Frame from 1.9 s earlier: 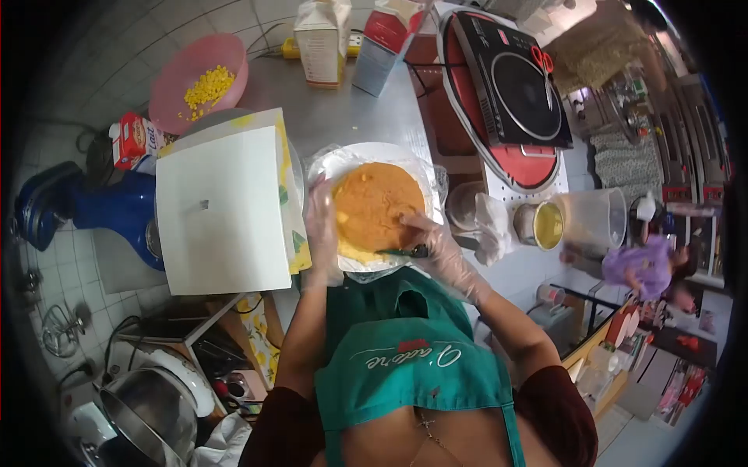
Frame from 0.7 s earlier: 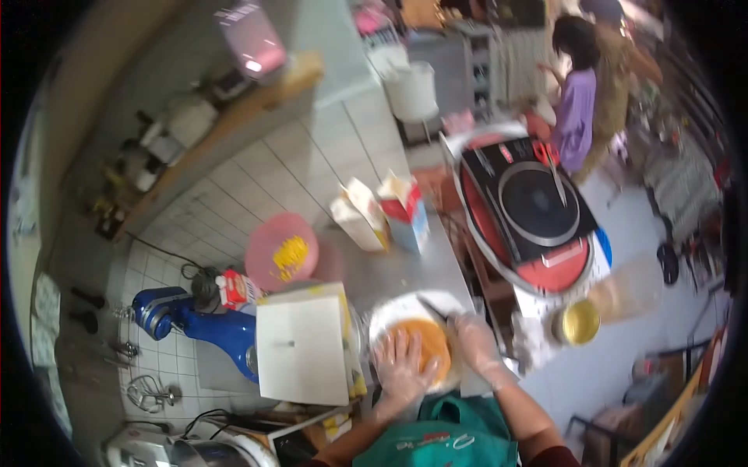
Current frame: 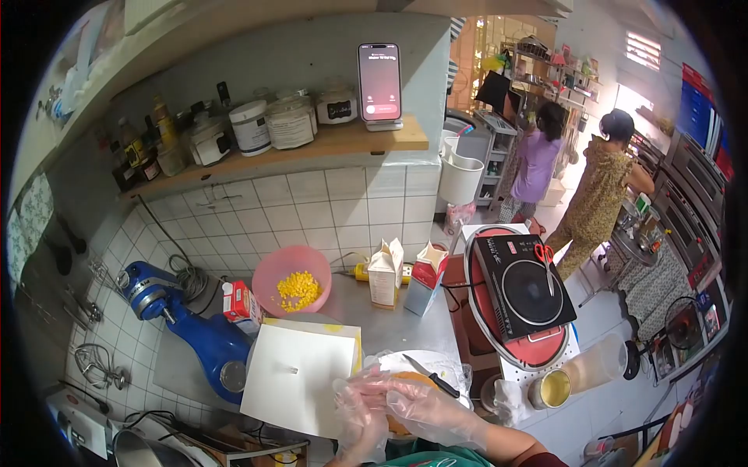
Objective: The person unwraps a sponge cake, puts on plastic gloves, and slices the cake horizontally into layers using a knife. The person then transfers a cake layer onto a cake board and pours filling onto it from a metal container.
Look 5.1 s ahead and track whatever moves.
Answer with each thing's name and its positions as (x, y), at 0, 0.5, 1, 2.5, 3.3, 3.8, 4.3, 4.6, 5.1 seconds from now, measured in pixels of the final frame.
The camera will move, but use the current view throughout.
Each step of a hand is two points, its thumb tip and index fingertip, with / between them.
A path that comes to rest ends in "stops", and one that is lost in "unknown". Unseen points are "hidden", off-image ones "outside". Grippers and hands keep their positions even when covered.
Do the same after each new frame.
black-handled knife: (431, 375) (435, 371) (437, 368) (455, 406) (439, 436) (420, 441) (396, 445) (388, 439) (382, 433)
top sponge cake layer: (409, 399) (409, 399) (409, 399) (418, 400) (416, 406) (415, 406) (421, 410) stops
left hand: (346, 389)/(376, 375) (398, 383)/(417, 369) (431, 407)/(420, 381) (424, 375)/(420, 370) (438, 384)/(421, 381) (436, 387)/(421, 383) (428, 388)/(424, 392) (427, 386)/(419, 392) (425, 401)/(422, 387)
right hand: (391, 399)/(363, 389) (439, 394)/(410, 382) (456, 381)/(454, 376) (453, 420)/(455, 422) (429, 443)/(428, 447) (408, 447)/(408, 448) (384, 449)/(383, 450) (374, 441)/(374, 442) (370, 433)/(373, 433)

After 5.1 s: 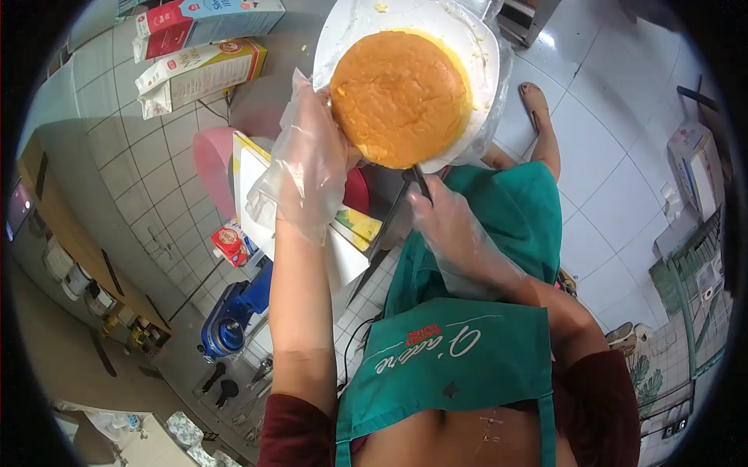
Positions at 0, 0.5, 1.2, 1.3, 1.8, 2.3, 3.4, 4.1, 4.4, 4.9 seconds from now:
black-handled knife: (418, 176) (408, 174) (402, 174) (405, 177) (400, 177) (410, 188) (524, 83) (408, 9) (370, 6) (315, 48)
left hand: (340, 95)/(339, 74) (298, 77)/(361, 79) (308, 89)/(356, 88) (306, 91)/(353, 88) (346, 118)/(342, 106) (338, 96)/(341, 91) (450, 118)/(417, 74) (393, 61)/(328, 71) (391, 61)/(329, 70) (384, 83)/(356, 79)
right hand: (411, 192)/(421, 181) (403, 189)/(411, 174) (399, 192)/(405, 174) (400, 192)/(408, 175) (395, 193)/(404, 182) (408, 210)/(414, 208) (568, 87)/(565, 68) outside outside (321, 31)/(305, 43)

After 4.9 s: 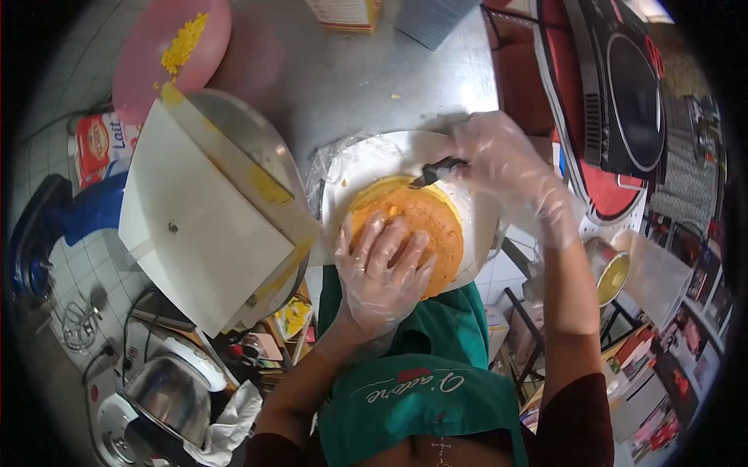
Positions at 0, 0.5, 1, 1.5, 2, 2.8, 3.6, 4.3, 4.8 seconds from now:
black-handled knife: (431, 173) (403, 165) (382, 113) (374, 121) stops
top sponge cake layer: (404, 239) (404, 239) (404, 239) (408, 239) (427, 253) (395, 237) (469, 278) (163, 216) (198, 199)
left hand: (425, 263)/(421, 243) (426, 273)/(421, 257) (390, 308)/(384, 298) (387, 324)/(345, 289) (397, 300)/(408, 268) (326, 257)/(367, 233) (398, 362)/(387, 327) (109, 252)/(101, 221) (135, 240)/(127, 212)
right hand: (452, 174)/(433, 153) (413, 167)/(402, 149) (414, 125)/(406, 109) (423, 257)/(444, 223) (461, 284)/(440, 251) (374, 327)/(362, 302) (504, 345)/(486, 284) (92, 280)/(97, 224) (140, 241)/(149, 196)

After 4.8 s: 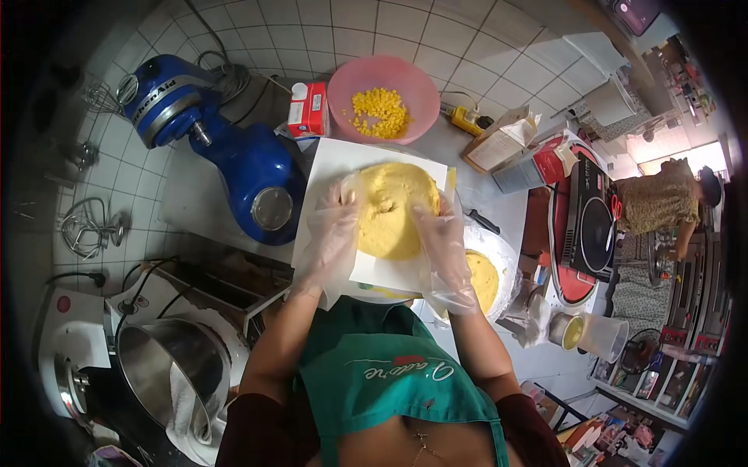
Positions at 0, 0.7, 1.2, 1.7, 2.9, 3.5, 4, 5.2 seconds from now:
top sponge cake layer: (393, 210) (389, 212) (390, 213) (387, 211) (381, 212) (380, 207) (381, 223) (381, 223)
left hand: (362, 203)/(348, 181) (366, 213)/(347, 180) (367, 213)/(331, 183) (351, 204)/(340, 179) (349, 228)/(319, 183) (388, 240)/(375, 195) (328, 222)/(313, 179) (340, 238)/(337, 220)
right hand: (414, 208)/(419, 191) (414, 230)/(431, 212) (412, 236)/(429, 212) (403, 236)/(430, 214) (397, 249)/(424, 217) (400, 224)/(407, 187) (409, 212)/(430, 187) (538, 352)/(555, 354)

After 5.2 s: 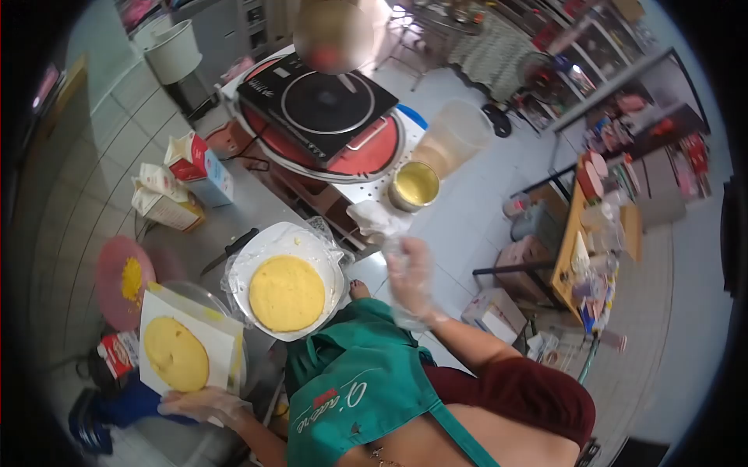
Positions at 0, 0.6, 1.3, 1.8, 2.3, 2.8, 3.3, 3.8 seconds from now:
white square cake board: (187, 354) (195, 353) (194, 357) (189, 364) (181, 377) (183, 373) (181, 375) (196, 358)
metal cup of yellow filling: (414, 187) (414, 187) (366, 210) (172, 366) (161, 366) (148, 389) (147, 367) (180, 322)
left hand: (169, 401)/(168, 387) (191, 400)/(190, 392) (174, 408)/(177, 405) (178, 402)/(152, 403) (173, 419)/(150, 415) (173, 430)/(154, 405) (173, 437)/(151, 402) (165, 421)/(152, 389)
right hand: (385, 260)/(400, 239) (450, 223)/(458, 205) (409, 211)/(393, 202) (183, 381)/(170, 373) (168, 377)/(155, 373) (134, 399)/(131, 393) (134, 369)/(131, 372) (200, 335)/(182, 320)

